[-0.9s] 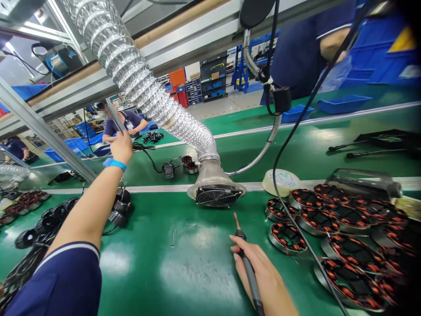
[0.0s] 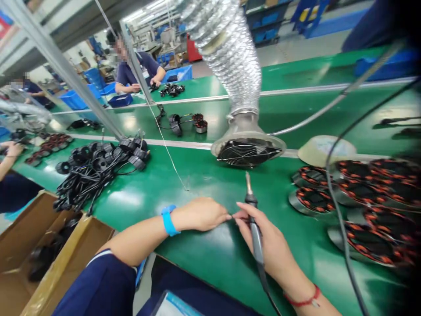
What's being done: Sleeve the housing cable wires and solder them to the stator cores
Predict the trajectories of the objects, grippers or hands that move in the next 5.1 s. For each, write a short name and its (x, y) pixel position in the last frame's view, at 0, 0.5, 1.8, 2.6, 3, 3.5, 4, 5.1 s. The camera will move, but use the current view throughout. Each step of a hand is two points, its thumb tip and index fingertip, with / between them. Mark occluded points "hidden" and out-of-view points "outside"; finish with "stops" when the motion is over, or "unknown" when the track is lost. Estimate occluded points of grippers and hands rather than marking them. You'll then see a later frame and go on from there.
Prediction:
grey soldering iron: (255, 230) (251, 232) (255, 227) (262, 230) outside (303, 212) (258, 217) (260, 217)
black round housing with cable: hidden hidden hidden hidden (205, 201) (209, 220) stops
copper-wound stator core: (312, 202) (312, 202) (312, 202) (312, 202) (312, 202) (293, 202) (243, 208) (248, 208)
left hand: (225, 217)/(215, 221) (123, 157)/(117, 153) (121, 150)/(121, 150) unknown
right hand: (237, 220)/(232, 206) (235, 220)/(233, 206) (240, 216)/(237, 204) (244, 216)/(242, 202) (359, 236)/(387, 220) (286, 211)/(286, 196) (253, 221)/(245, 193) (239, 215)/(248, 194)

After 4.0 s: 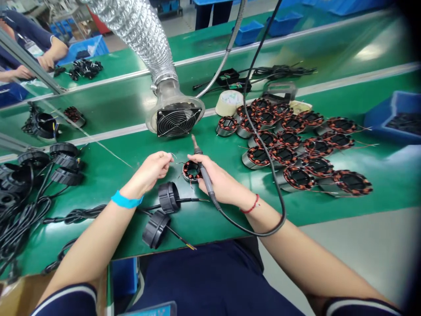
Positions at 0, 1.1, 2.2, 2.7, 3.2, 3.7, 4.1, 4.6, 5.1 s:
grey soldering iron: (205, 174) (206, 173) (214, 176) (224, 199) (217, 191) (215, 183) (215, 181) (217, 179) (218, 179)
black round housing with cable: (169, 197) (169, 197) (169, 197) (173, 209) (172, 214) (169, 205) (171, 205) stops
copper-wound stator core: (192, 171) (195, 169) hidden (202, 163) stops
left hand: (176, 155)/(173, 163) (189, 165)/(184, 174) (184, 162)/(179, 183) (190, 186)/(185, 196) (193, 201)/(194, 201) (189, 190)/(183, 190) (189, 184)/(186, 189) (190, 182)/(185, 189) (191, 179)/(186, 187)
right hand: (203, 179)/(189, 158) (191, 180)/(191, 158) (193, 177)/(194, 153) (214, 200)/(204, 184) (202, 195)/(201, 176) (194, 186)/(199, 162) (194, 180)/(200, 160) stops

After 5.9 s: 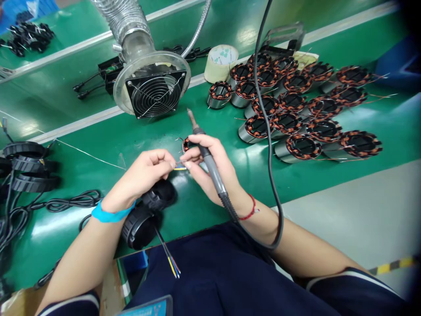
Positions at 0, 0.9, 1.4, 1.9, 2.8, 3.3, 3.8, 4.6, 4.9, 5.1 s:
grey soldering iron: (210, 163) (241, 168) (238, 169) (236, 169) (234, 170) (211, 148) (196, 150) (200, 149) (200, 153) (198, 144)
black round housing with cable: (159, 193) (157, 173) (157, 173) (157, 173) (156, 173) (156, 173) (156, 175) (158, 178) (158, 175) (157, 174)
left hand: (177, 164)/(173, 169) (173, 146)/(173, 150) (172, 147)/(173, 150) (173, 147)/(174, 149) (175, 146)/(173, 148) (175, 146)/(173, 147) (174, 146)/(173, 147) (174, 150)/(176, 152) (172, 147)/(172, 149) (172, 146)/(172, 149)
right hand: (188, 161)/(190, 137) (211, 164)/(214, 152) (210, 165)/(213, 152) (209, 166)/(211, 154) (209, 166)/(209, 155) (192, 147)/(183, 127) (183, 150)/(178, 129) (183, 149)/(179, 128) (185, 152)/(178, 130) (184, 144)/(181, 122)

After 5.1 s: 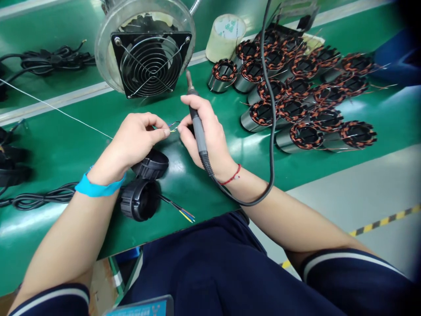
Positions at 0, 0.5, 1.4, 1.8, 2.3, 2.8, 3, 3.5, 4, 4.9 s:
grey soldering iron: (198, 130) (240, 160) (241, 173) (238, 159) (207, 143) (195, 123) (199, 122) (210, 124) (205, 133) (243, 169)
left hand: (168, 132)/(168, 135) (169, 136)/(169, 139) (170, 134)/(168, 139) (171, 134)/(170, 138) (170, 133)/(169, 137) (168, 119)/(167, 123) (170, 120)/(173, 126) (169, 129)/(171, 132) (165, 132)/(169, 137) (166, 131)/(165, 135)
right hand: (182, 129)/(179, 102) (215, 152)/(215, 137) (210, 165)/(212, 157) (209, 153)/(210, 133) (188, 141)/(180, 118) (180, 126)/(173, 94) (179, 124)/(175, 93) (187, 130)/(185, 100) (190, 136)/(180, 110) (211, 162)/(213, 148)

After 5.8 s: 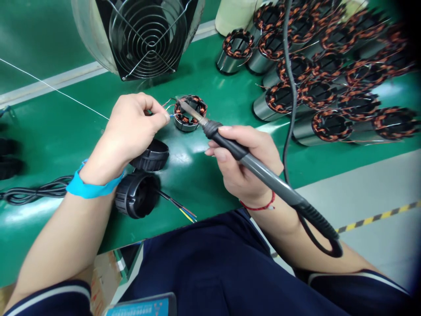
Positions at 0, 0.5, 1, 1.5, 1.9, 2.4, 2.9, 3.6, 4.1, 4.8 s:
grey soldering iron: (249, 161) (254, 165) (241, 126) (203, 128) (190, 120) (196, 126) (194, 132) (188, 143) (195, 137) (185, 130)
black round housing with cable: (150, 154) (150, 154) (149, 154) (149, 154) (142, 154) (134, 150) (141, 154) (133, 152) (146, 142) (138, 142)
copper-wound stator core: (189, 113) (189, 113) (189, 113) (184, 114) (181, 113) (184, 128) (181, 135) (180, 137) (186, 128) hidden
left hand: (167, 118)/(166, 123) (167, 118)/(165, 123) (166, 118)/(165, 122) (164, 118)/(165, 121) (157, 122)/(153, 128) (156, 123)/(151, 131) (164, 122)/(161, 126) (145, 131)/(147, 131) (163, 125)/(162, 128) (145, 122)/(146, 109)
right hand: (214, 153)/(218, 133) (215, 154)/(216, 141) (207, 117)/(197, 92) (188, 128)/(177, 102) (180, 124)/(172, 94) (178, 136)/(175, 103) (183, 128)/(170, 102) (175, 139)/(162, 116) (181, 130)/(171, 105) (177, 125)/(161, 98)

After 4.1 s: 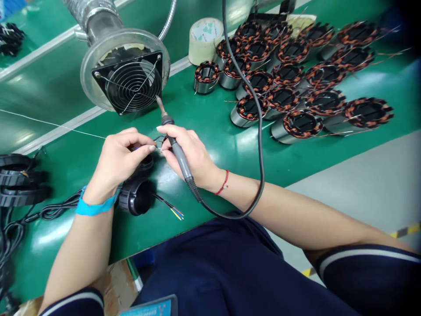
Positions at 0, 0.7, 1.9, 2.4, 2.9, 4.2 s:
grey soldering iron: (178, 153) (171, 148) (182, 143) (183, 144) (183, 142) (197, 159)
black round housing with cable: (139, 162) (134, 162) (135, 172) (139, 174) (139, 172) (90, 159)
copper-wound stator core: (170, 147) hidden (174, 151) (174, 144) (169, 140) (102, 129)
copper-wound stator core: (248, 111) (248, 111) (248, 111) (248, 111) (248, 111) (176, 162)
left hand: (153, 146)/(154, 148) (139, 146)/(140, 136) (147, 155)/(142, 157) (157, 149)/(158, 156) (147, 141)/(148, 147) (135, 167)/(137, 169)
right hand: (167, 149)/(156, 132) (164, 145)/(148, 128) (164, 142)/(150, 129) (175, 155)/(163, 127) (171, 142)/(162, 124) (189, 163)/(171, 153)

